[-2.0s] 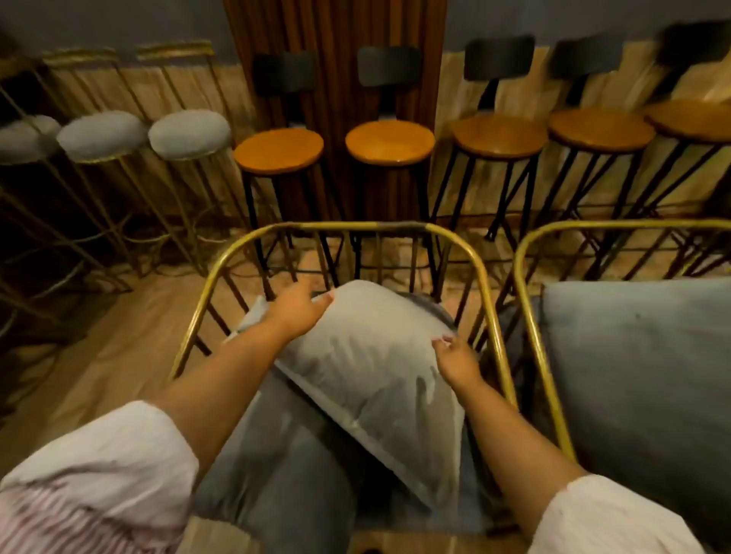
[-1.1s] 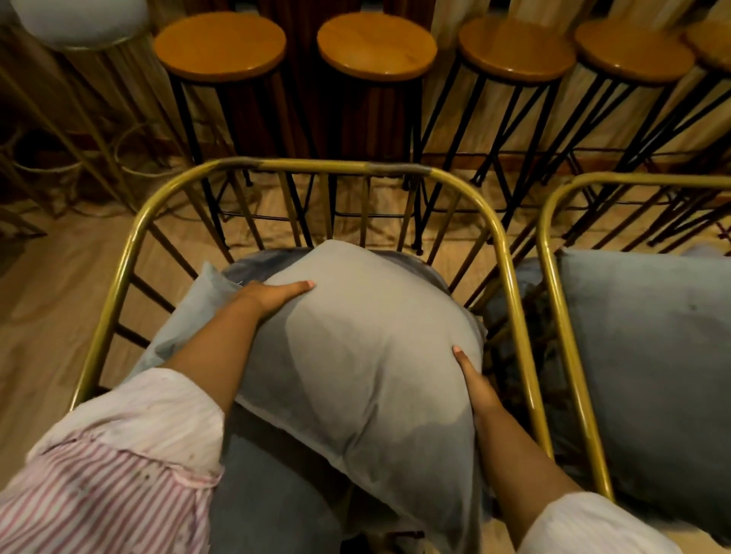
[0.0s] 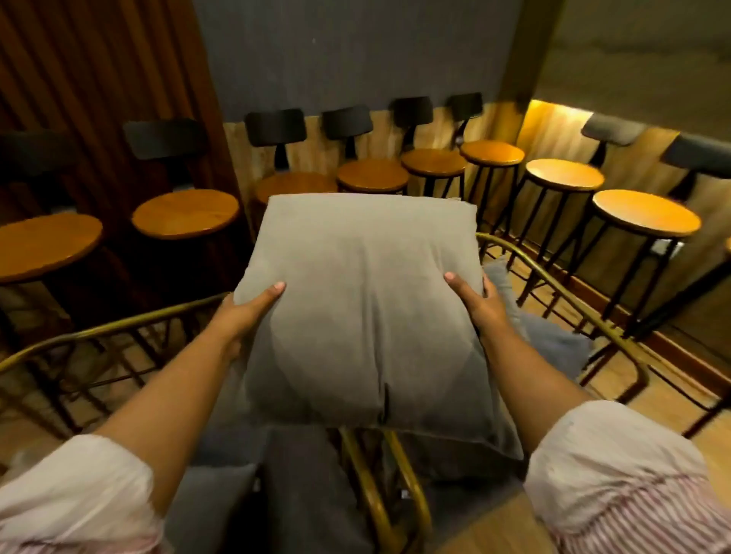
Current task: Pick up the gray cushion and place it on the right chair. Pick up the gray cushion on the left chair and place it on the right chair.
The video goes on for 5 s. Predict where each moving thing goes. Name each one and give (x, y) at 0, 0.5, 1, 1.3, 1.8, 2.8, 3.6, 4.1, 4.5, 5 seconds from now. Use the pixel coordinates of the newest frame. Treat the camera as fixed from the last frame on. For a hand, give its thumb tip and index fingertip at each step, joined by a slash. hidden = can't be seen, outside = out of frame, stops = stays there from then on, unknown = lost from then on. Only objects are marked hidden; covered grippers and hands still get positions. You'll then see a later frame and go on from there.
gray cushion: (368, 314) (481, 299) (477, 300) (483, 292) (486, 283) hidden hidden hidden hidden (469, 286)
gray cushion: (206, 503) (206, 503) (206, 503) (206, 503) (206, 503) outside (153, 552) (189, 539) outside outside
left hand: (282, 282)/(257, 286) (444, 289)/(392, 286) (451, 286)/(406, 278) (451, 273)/(411, 268) (433, 270)/(416, 266) outside (9, 546)/outside outside outside (104, 513)/(104, 526)
right hand: (448, 275)/(466, 267) (525, 255)/(545, 247) (522, 265)/(537, 258) (532, 254)/(543, 249) (480, 268)/(482, 253) (181, 480)/(220, 492) (213, 462)/(251, 430) (227, 477)/(268, 433) (235, 493)/(275, 447) (239, 480)/(248, 466)

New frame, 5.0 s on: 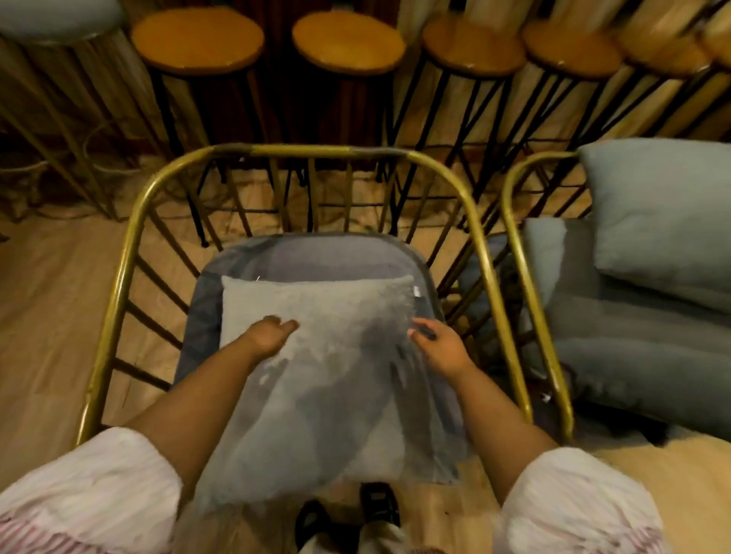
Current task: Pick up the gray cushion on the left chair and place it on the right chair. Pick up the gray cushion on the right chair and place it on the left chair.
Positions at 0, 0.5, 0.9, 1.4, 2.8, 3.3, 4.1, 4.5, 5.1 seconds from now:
gray cushion: (685, 211) (685, 211) (685, 211) (693, 237) (369, 193) (339, 133) (325, 194) (329, 203) (321, 209)
left hand: (297, 317)/(287, 327) (611, 205)/(603, 218) outside/(693, 157) (657, 163)/(603, 187) (275, 94)/(247, 112) (260, 109)/(205, 104) (267, 192)/(225, 183) (273, 201)/(231, 198) (320, 161)/(302, 156)
right hand: (408, 335)/(410, 326) outside/(726, 240) outside outside (484, 130)/(490, 153) (411, 101)/(435, 101) (377, 190)/(414, 175) (378, 199)/(414, 185) (431, 183)/(440, 178)

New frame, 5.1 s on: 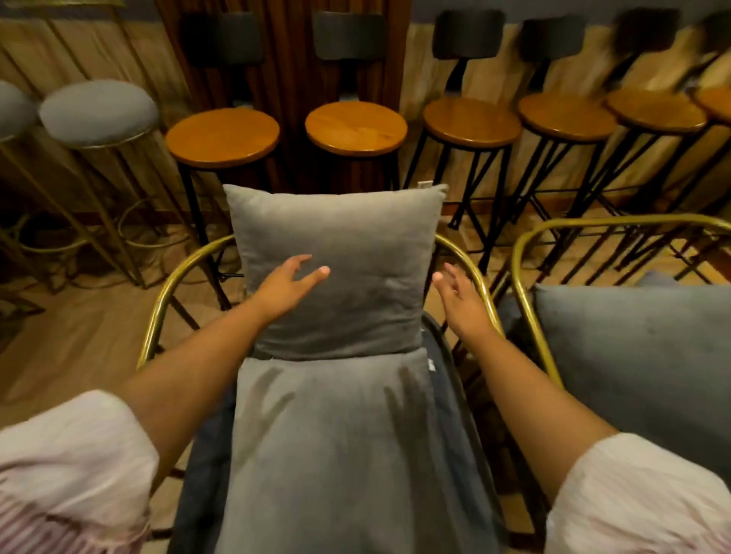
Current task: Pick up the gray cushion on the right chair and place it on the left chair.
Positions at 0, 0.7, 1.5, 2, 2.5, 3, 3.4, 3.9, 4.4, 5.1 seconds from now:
gray cushion with dark smudge: (645, 366) (645, 366) (610, 403) (622, 400) (682, 336) (532, 317) (374, 391) (353, 410) (350, 385) (350, 385)
left hand: (327, 265)/(312, 255) (677, 339)/(647, 351) (610, 327)/(556, 341) (657, 340)/(578, 331) outside/(659, 265) (611, 273)/(505, 258) (348, 363)/(281, 339) (296, 397)/(231, 371) (332, 388)/(281, 359) outside/(672, 347)
right hand: (437, 277)/(445, 266) outside outside outside outside outside/(720, 271) (508, 363)/(490, 329) (416, 386)/(445, 336) (445, 395)/(451, 354) outside

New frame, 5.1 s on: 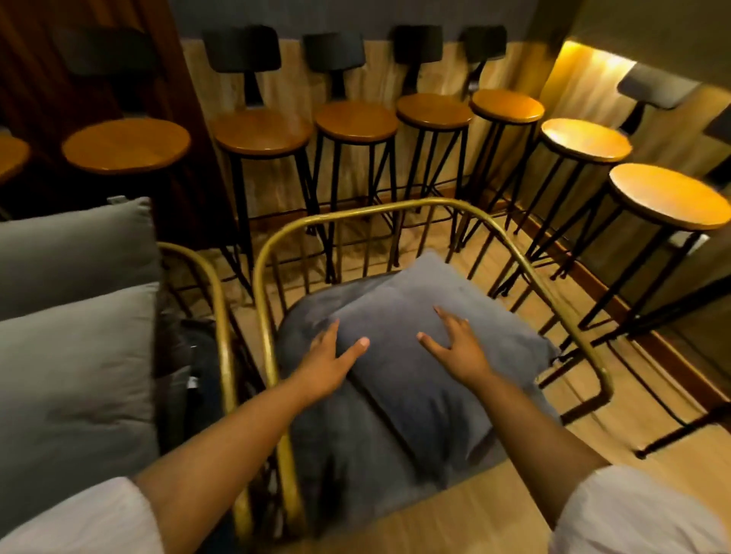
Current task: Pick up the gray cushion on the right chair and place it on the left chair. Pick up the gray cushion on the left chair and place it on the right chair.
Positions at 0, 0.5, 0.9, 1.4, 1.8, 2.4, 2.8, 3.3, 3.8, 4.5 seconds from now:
blue-gray cushion: (434, 354) (434, 354) (426, 358) (429, 360) (431, 364) (440, 389) (439, 390) (437, 391) (416, 362) (416, 362)
left hand: (366, 332)/(339, 322) (413, 335)/(376, 325) (411, 354)/(369, 353) (405, 351)/(357, 356) (409, 349)/(356, 340) (410, 376)/(358, 365) (414, 372)/(364, 360) (412, 377)/(368, 363) (429, 376)/(405, 375) outside
right hand: (418, 333)/(436, 306) (472, 310)/(480, 290) (465, 303)/(474, 288) (475, 301)/(481, 291) (487, 325)/(500, 315) (498, 351)/(505, 339) (484, 349)/(501, 324) (471, 354)/(478, 327) (462, 354)/(459, 346) (148, 391)/(162, 373)

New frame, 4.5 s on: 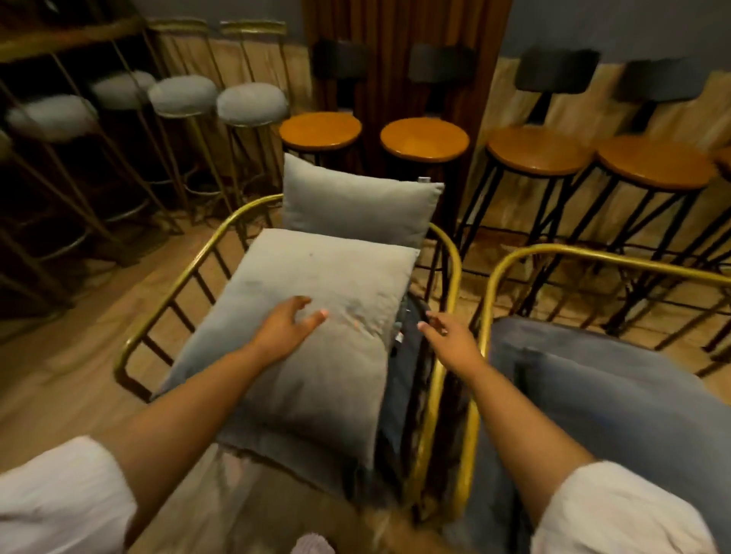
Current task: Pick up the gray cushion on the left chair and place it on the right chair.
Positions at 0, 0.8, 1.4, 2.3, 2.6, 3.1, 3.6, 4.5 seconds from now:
gray cushion with dark smudge: (308, 331) (306, 336) (308, 301) (693, 286) (726, 257) (702, 264) (686, 296) (719, 302)
left hand: (324, 314)/(310, 302) (253, 281)/(231, 280) (251, 229)/(237, 248) (643, 239)/(598, 230) (698, 228)/(620, 218) (641, 265)/(591, 245) (640, 286)/(576, 271) (684, 288)/(652, 266)
right hand: (419, 327)/(424, 319) (356, 302)/(401, 310) (378, 262)/(412, 270) outside outside outside outside outside

